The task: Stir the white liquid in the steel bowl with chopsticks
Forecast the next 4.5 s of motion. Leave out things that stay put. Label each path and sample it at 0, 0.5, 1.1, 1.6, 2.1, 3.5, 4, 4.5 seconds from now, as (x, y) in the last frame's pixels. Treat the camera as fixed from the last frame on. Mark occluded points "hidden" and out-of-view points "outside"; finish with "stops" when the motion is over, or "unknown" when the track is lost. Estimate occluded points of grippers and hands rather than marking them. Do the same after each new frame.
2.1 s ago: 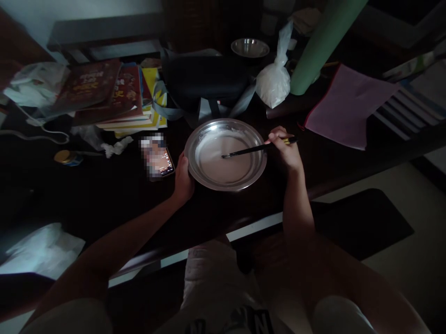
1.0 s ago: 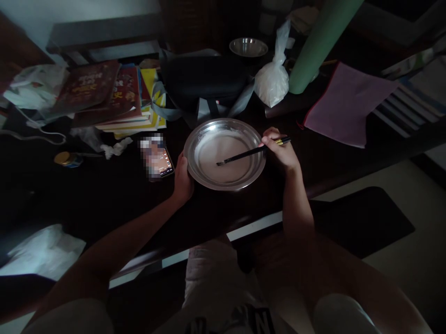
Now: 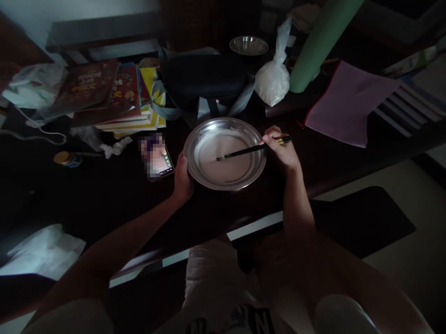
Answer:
pair of black chopsticks: (254, 148) (263, 148) (260, 149) (257, 147) (258, 150) (254, 149) (262, 146) (256, 146)

